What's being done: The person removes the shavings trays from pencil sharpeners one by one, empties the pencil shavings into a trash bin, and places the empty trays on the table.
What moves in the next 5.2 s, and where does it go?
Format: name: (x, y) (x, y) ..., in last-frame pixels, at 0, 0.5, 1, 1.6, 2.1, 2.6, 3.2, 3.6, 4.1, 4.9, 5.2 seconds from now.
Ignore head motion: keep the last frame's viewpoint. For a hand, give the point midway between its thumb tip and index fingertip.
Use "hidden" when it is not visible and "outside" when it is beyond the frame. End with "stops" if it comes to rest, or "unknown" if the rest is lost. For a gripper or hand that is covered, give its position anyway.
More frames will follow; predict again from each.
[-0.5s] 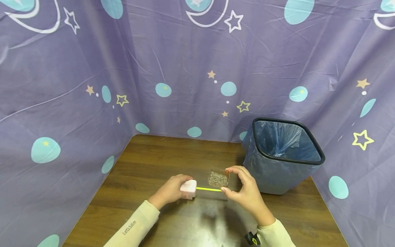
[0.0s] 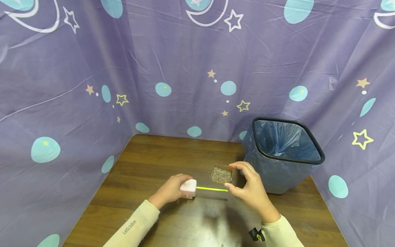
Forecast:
clear plastic shavings tray: (222, 174) (223, 170) (226, 167) (230, 164) (231, 163) (234, 159) (236, 156) (239, 153) (243, 151) (250, 146) (252, 144)
right hand: (223, 176) (224, 171) (228, 169) (232, 165) (233, 165) (235, 161) (237, 158) (241, 155) (246, 153) (251, 148) (253, 146)

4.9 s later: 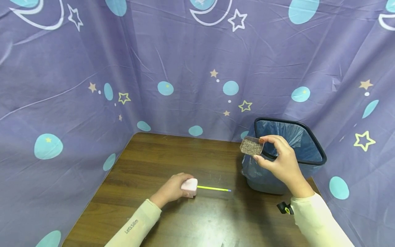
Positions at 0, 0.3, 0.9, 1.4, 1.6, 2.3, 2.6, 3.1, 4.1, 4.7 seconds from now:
clear plastic shavings tray: (252, 146) (254, 144) (260, 140) (263, 135) (265, 134) (272, 129) (274, 127) (281, 124) (290, 117) (294, 114)
right hand: (254, 148) (255, 146) (261, 142) (265, 138) (267, 137) (274, 131) (277, 129) (283, 126) (292, 119) (296, 116)

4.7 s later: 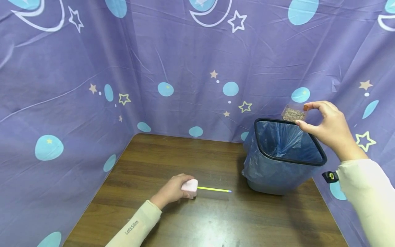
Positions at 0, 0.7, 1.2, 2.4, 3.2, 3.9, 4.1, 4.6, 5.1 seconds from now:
clear plastic shavings tray: (294, 115) (297, 115) (299, 113) (302, 111) (302, 110) (304, 109) (304, 109) (309, 107) (307, 111)
right hand: (297, 116) (298, 116) (300, 115) (303, 112) (301, 111) (302, 110) (303, 109) (307, 108) (305, 111)

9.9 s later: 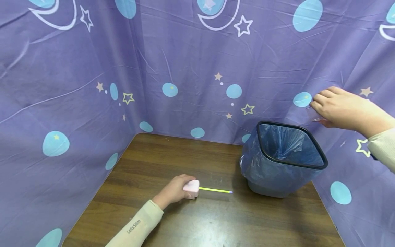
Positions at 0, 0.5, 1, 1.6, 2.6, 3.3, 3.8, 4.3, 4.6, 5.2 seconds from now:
clear plastic shavings tray: (317, 114) (316, 115) (316, 115) (318, 116) (312, 115) (311, 114) (308, 114) (306, 116) (304, 118) (303, 118)
right hand: (315, 112) (311, 109) (313, 106) (314, 113) (308, 115) (310, 116) (308, 117) (306, 118) stops

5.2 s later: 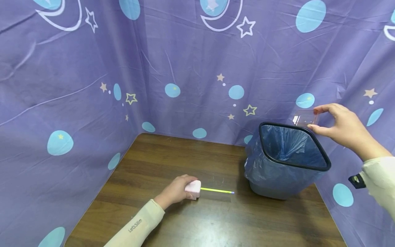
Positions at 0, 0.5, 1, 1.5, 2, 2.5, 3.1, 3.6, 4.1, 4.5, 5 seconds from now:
clear plastic shavings tray: (305, 119) (306, 120) (306, 120) (305, 120) (302, 118) (299, 119) (293, 118) (287, 119) (281, 121) (276, 124) (273, 127)
right hand: (307, 120) (308, 121) (308, 122) (307, 122) (305, 121) (301, 121) (294, 119) (288, 120) (283, 122) (278, 125) (275, 127)

